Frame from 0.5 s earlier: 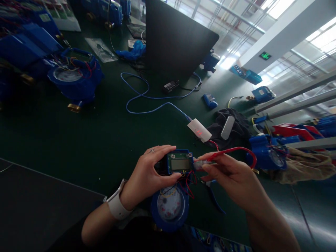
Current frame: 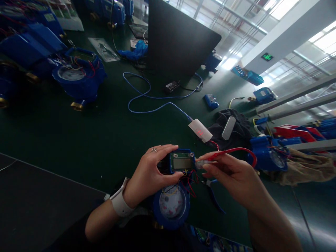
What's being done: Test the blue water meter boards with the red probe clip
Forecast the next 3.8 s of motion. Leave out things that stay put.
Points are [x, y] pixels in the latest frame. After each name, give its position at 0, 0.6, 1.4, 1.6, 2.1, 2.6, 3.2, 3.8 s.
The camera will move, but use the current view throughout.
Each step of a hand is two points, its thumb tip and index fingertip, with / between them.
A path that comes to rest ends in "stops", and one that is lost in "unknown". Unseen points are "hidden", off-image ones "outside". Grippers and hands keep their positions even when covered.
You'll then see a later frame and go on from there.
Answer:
left hand: [180, 173]/[179, 149] [181, 173]/[179, 148] [181, 173]/[179, 149] [180, 173]/[179, 149] [180, 173]/[179, 149] [179, 172]/[178, 148] [176, 169]/[176, 147] [176, 167]/[173, 146]

